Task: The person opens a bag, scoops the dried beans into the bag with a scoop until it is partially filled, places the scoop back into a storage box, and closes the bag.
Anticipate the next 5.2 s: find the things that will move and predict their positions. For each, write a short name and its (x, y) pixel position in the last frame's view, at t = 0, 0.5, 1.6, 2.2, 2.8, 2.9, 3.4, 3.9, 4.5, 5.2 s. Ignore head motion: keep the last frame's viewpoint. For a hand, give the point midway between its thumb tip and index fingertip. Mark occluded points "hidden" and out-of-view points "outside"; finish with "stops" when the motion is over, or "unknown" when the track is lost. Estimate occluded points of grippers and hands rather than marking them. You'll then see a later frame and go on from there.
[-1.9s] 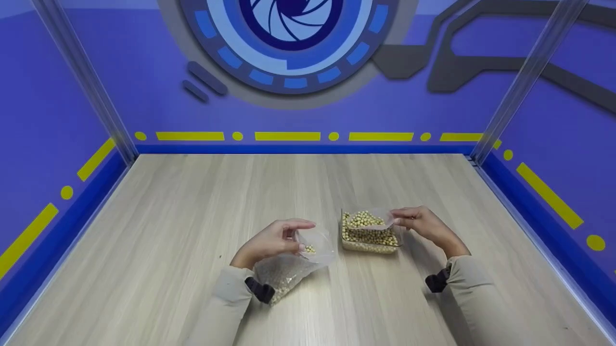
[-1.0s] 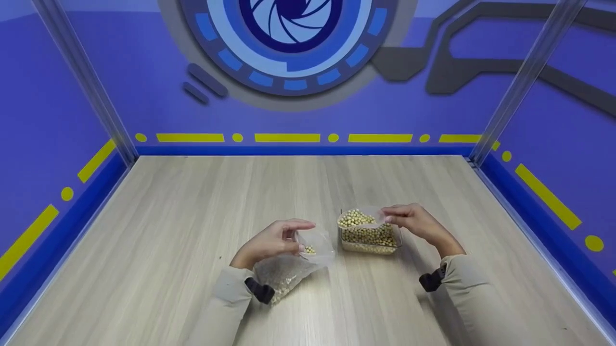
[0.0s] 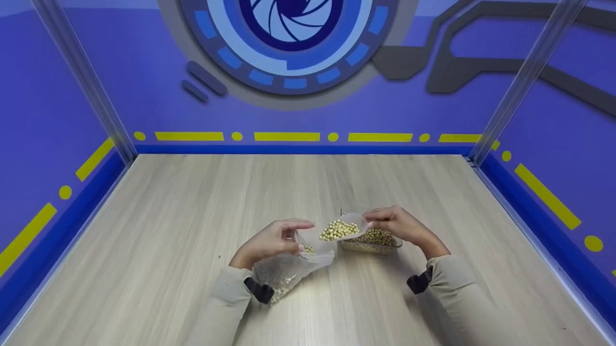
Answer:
translucent plastic scoop: (344, 228) (339, 231) (337, 232) (337, 233) (336, 232) (336, 232) (335, 230) (336, 228) (337, 224) (366, 213)
right hand: (367, 225) (365, 227) (363, 227) (362, 227) (363, 225) (362, 225) (362, 223) (361, 221) (363, 218) (391, 210)

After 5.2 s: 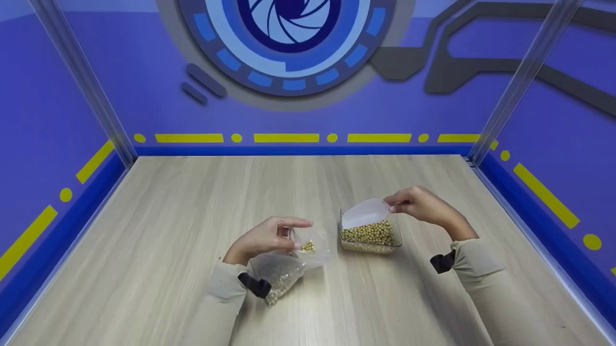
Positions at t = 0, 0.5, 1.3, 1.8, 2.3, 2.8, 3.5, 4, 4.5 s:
translucent plastic scoop: (366, 213) (385, 218) (402, 225) (403, 229) (395, 232) (387, 234) (380, 232) (377, 229) (374, 228)
right hand: (390, 210) (406, 213) (418, 219) (420, 226) (413, 232) (407, 235) (399, 233) (396, 228) (393, 227)

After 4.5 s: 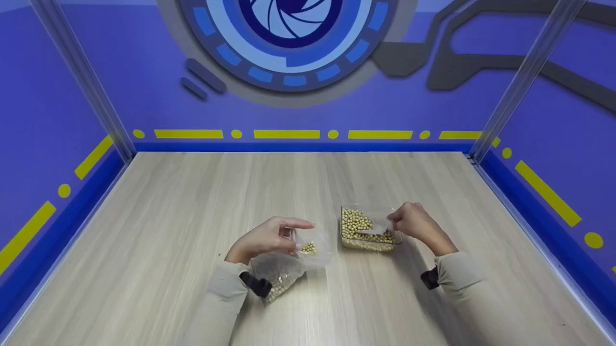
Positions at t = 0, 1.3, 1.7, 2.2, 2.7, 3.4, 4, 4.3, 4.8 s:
translucent plastic scoop: (374, 225) (372, 225) (371, 225) (370, 224) (370, 224) (369, 223) (369, 222) (369, 220) (370, 213)

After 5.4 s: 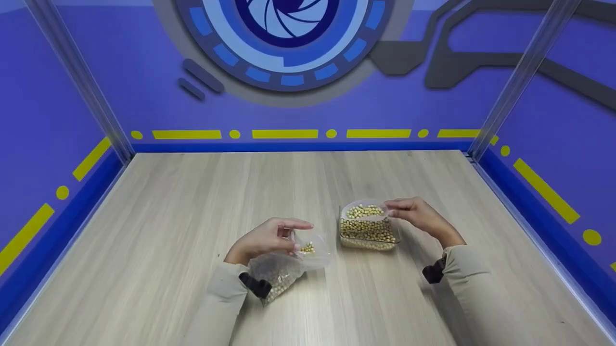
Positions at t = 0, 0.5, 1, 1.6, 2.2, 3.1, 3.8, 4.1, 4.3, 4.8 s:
translucent plastic scoop: (365, 210) (353, 215) (344, 220) (336, 228) stops
right hand: (388, 212) (377, 213) (367, 217) (360, 222) stops

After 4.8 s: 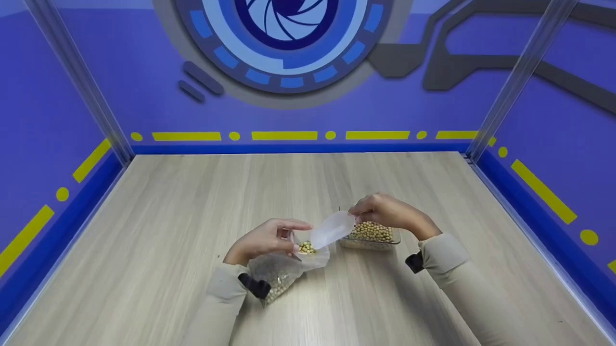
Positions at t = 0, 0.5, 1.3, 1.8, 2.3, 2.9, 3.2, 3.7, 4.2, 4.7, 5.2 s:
clear plastic zip bag: (286, 266) (283, 264) (274, 262) (277, 262) stops
translucent plastic scoop: (333, 229) (337, 224) (359, 214) (376, 215) (393, 218) (400, 222) (401, 224) (400, 226) (394, 230) (387, 232) (383, 231)
left hand: (308, 242) (306, 240) (292, 234) (294, 235) (299, 239) stops
right hand: (356, 222) (361, 218) (383, 211) (398, 211) (414, 213) (418, 219) (418, 222) (420, 226) (414, 229) (408, 234) (403, 231)

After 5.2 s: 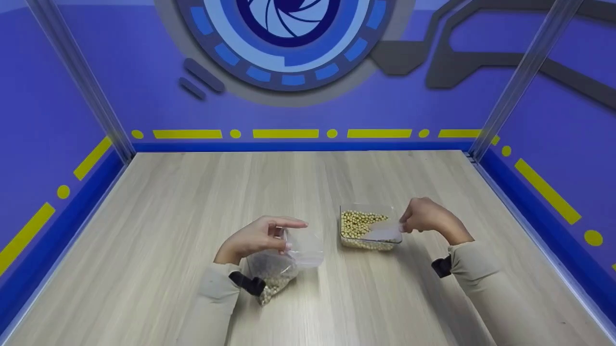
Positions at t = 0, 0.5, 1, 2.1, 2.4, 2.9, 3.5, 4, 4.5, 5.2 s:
translucent plastic scoop: (384, 231) (380, 227) (373, 224) (370, 225) (369, 225) (368, 223) (367, 222) stops
right hand: (404, 231) (399, 229) (392, 228) (390, 233) (390, 234) (386, 226) (388, 223) (390, 221) stops

